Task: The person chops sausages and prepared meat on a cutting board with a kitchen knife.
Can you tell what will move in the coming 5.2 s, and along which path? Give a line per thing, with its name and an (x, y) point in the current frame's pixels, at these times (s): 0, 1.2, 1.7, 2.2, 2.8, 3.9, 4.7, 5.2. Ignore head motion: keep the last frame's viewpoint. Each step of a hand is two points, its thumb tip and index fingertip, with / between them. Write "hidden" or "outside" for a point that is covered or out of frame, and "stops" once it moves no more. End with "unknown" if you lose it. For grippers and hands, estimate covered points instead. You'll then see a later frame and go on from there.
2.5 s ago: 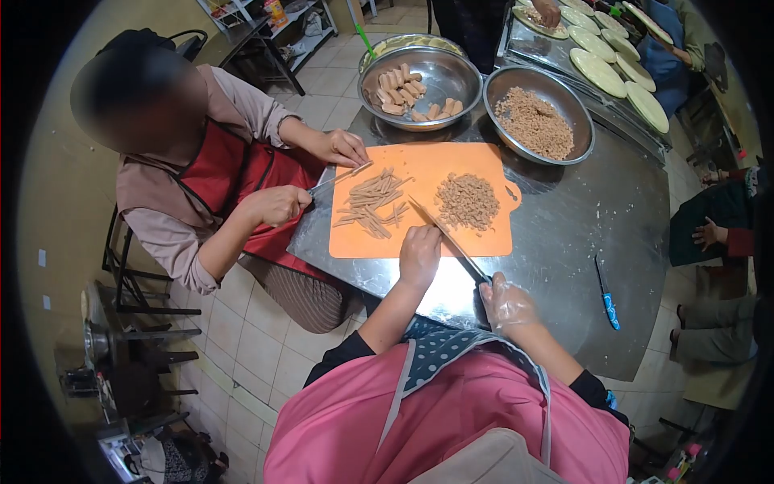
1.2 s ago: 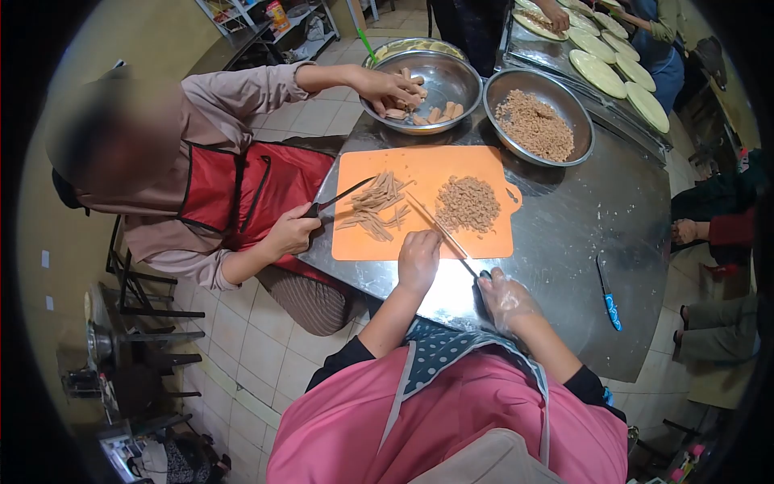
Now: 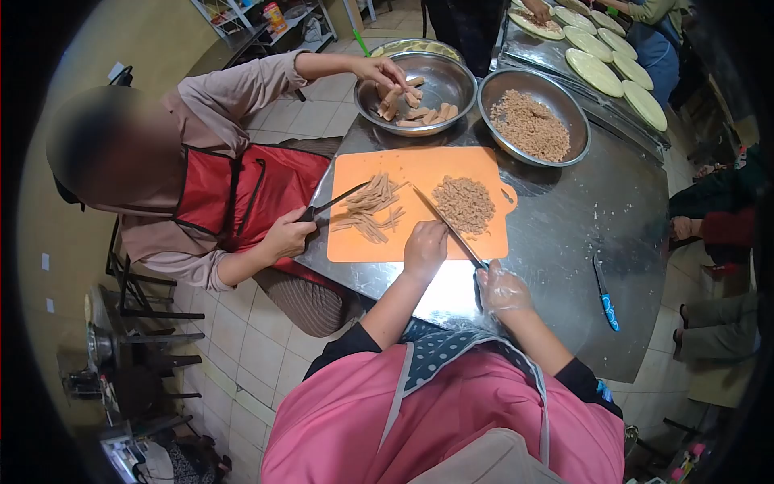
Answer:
large black-handled kitchen knife: (455, 234) (451, 243) (453, 247) (453, 247) (454, 250) (447, 258) (453, 247) (450, 246)
bunch of sausage strips: (443, 223) (437, 223) (438, 225) (437, 227) (434, 228) (426, 236) (436, 230) (435, 233)
left hand: (445, 232)/(445, 230) (438, 234)/(439, 232) (438, 234)/(439, 234) (437, 234)/(436, 235) (435, 235)/(434, 233) (427, 241)/(425, 241) (438, 237)/(437, 235) (435, 239)/(433, 238)
right hand: (483, 274)/(494, 275) (484, 281)/(495, 283) (485, 283)/(495, 286) (484, 284)/(493, 286) (482, 286)/(494, 288) (479, 295)/(490, 295) (482, 286)/(495, 286) (482, 285)/(493, 286)

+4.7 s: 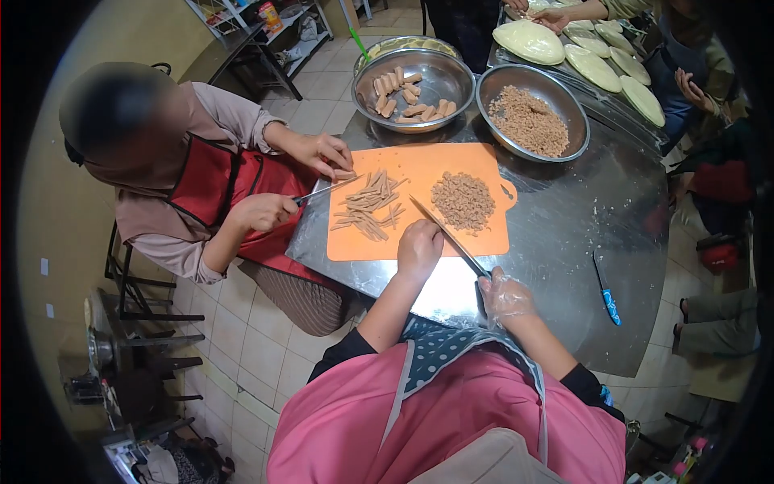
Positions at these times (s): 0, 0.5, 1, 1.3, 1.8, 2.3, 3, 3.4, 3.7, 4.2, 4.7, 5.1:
left hand: (438, 233)/(438, 232) (436, 236)/(434, 234) (434, 238)/(431, 237) (431, 238)/(430, 236) (430, 237)/(425, 237) (429, 239)/(424, 241) (385, 235)/(389, 224) (398, 225)/(386, 209) (405, 221)/(404, 217) (418, 237)/(415, 236) (404, 208)/(402, 202) (410, 230)/(414, 226)
right hand: (484, 282)/(496, 282) (483, 281)/(495, 282) (483, 292)/(496, 292) (482, 289)/(494, 290) (484, 295)/(496, 296) (482, 290)/(494, 291) (491, 292)/(501, 300) (494, 269)/(503, 275) stops

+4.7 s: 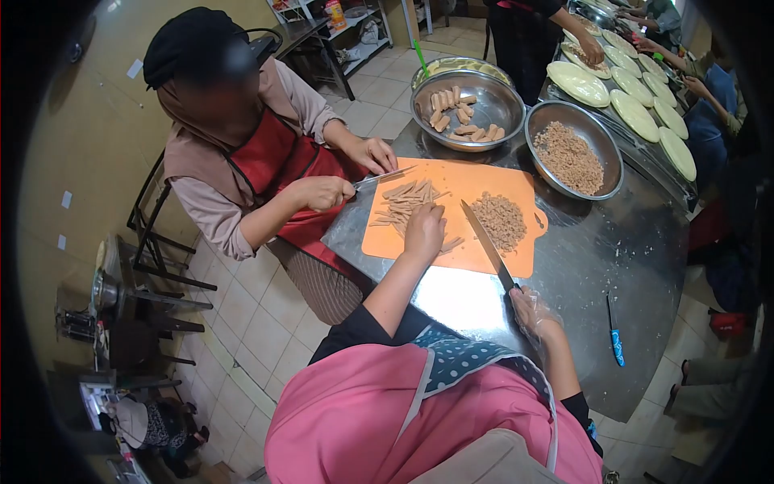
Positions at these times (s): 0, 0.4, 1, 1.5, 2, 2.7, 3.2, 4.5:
bunch of sausage strips: (451, 244) (454, 243) (448, 242) (448, 242) (452, 239) (462, 240) stops
left hand: (442, 217)/(442, 211) (444, 238)/(449, 236) (416, 230)/(416, 221) (438, 228)/(437, 222) (451, 251)/(450, 233) (460, 251)/(463, 235) (469, 243)/(467, 233) (467, 244)/(466, 241)

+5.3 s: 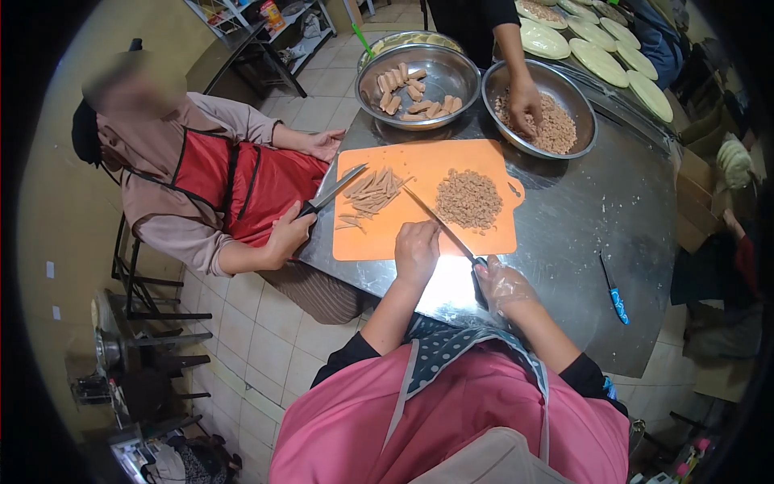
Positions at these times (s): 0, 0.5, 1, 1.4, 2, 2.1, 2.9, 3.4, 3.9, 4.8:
right hand: (482, 268)/(492, 272) (479, 282)/(491, 283) (480, 287)/(492, 288) (479, 287)/(492, 289) (489, 262)/(498, 268) (488, 265)/(499, 271) (482, 272)/(494, 277) stops

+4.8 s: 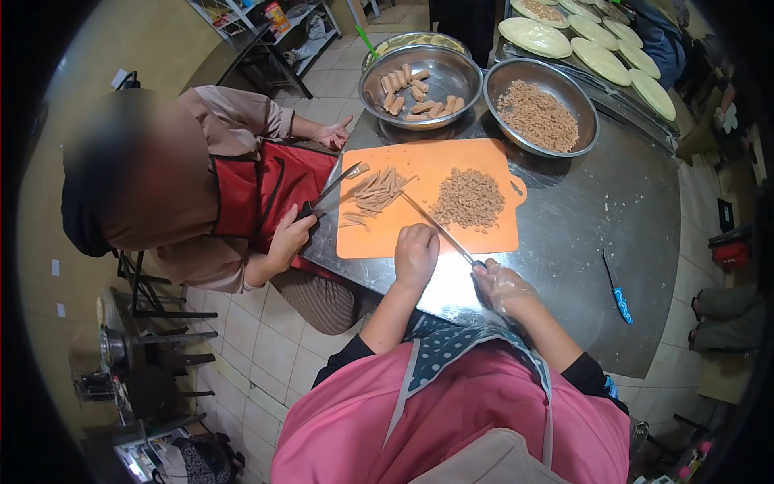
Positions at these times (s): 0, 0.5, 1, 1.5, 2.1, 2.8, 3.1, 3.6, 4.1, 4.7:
large black-handled kitchen knife: (446, 236) (449, 239) (452, 235) (466, 228) (463, 231) (459, 243) (458, 240) (457, 244) stops
bunch of sausage strips: (433, 227) (432, 232) (435, 229) (447, 221) (446, 224) (441, 226) (442, 226) (438, 227) (434, 232) (430, 231)
left hand: (434, 234)/(433, 234) (434, 239)/(432, 238) (436, 234)/(434, 236) (449, 229)/(449, 227) (448, 230)/(443, 230) (442, 231)/(440, 231) (441, 233)/(440, 233) (440, 233)/(437, 232) (435, 234)/(432, 235) (432, 236)/(428, 237)
right hand: (479, 270)/(491, 276) (482, 272)/(494, 279) (482, 268)/(493, 274) (496, 261)/(507, 262) (492, 268)/(502, 268) (488, 279)/(499, 277) (490, 278)/(502, 277) (489, 281)/(502, 280) (489, 285)/(502, 282) (484, 281)/(497, 278)

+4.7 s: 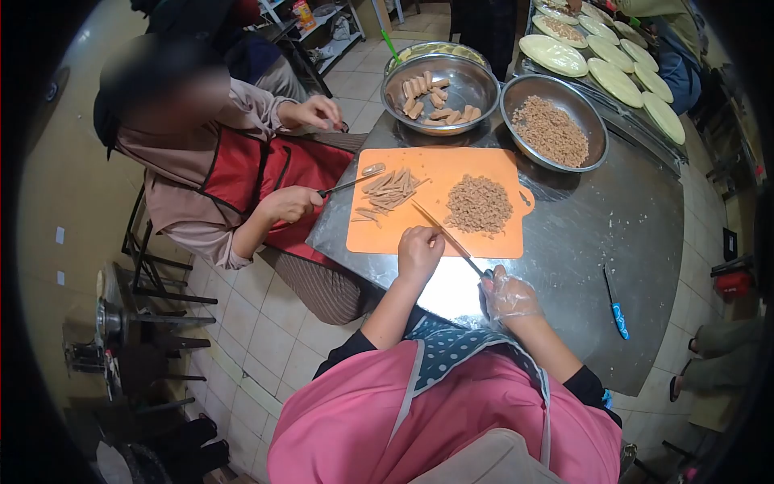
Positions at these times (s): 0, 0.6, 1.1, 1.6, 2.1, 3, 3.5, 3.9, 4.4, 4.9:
large black-handled kitchen knife: (457, 246) (454, 250) (463, 239) (464, 243) (475, 235) stops
bunch of sausage strips: hidden hidden hidden hidden hidden hidden (402, 183) (388, 189) (439, 220) (445, 220)
left hand: (439, 236)/(435, 237) (435, 240)/(430, 242) (437, 236)/(432, 232) (445, 229)/(438, 223) (442, 226)/(438, 221) (411, 194)/(398, 175) (402, 194)/(405, 184) (391, 189)/(391, 176) (436, 233)/(440, 218) (448, 234)/(445, 218)
right hand: (486, 283)/(499, 282) (483, 288)/(497, 286) (490, 280)/(502, 280) (491, 281)/(503, 280) (498, 268)/(508, 264) (503, 260)/(513, 262) (503, 262)/(512, 264) (502, 263)/(511, 265) (501, 267)/(512, 269) (502, 271)/(507, 274)

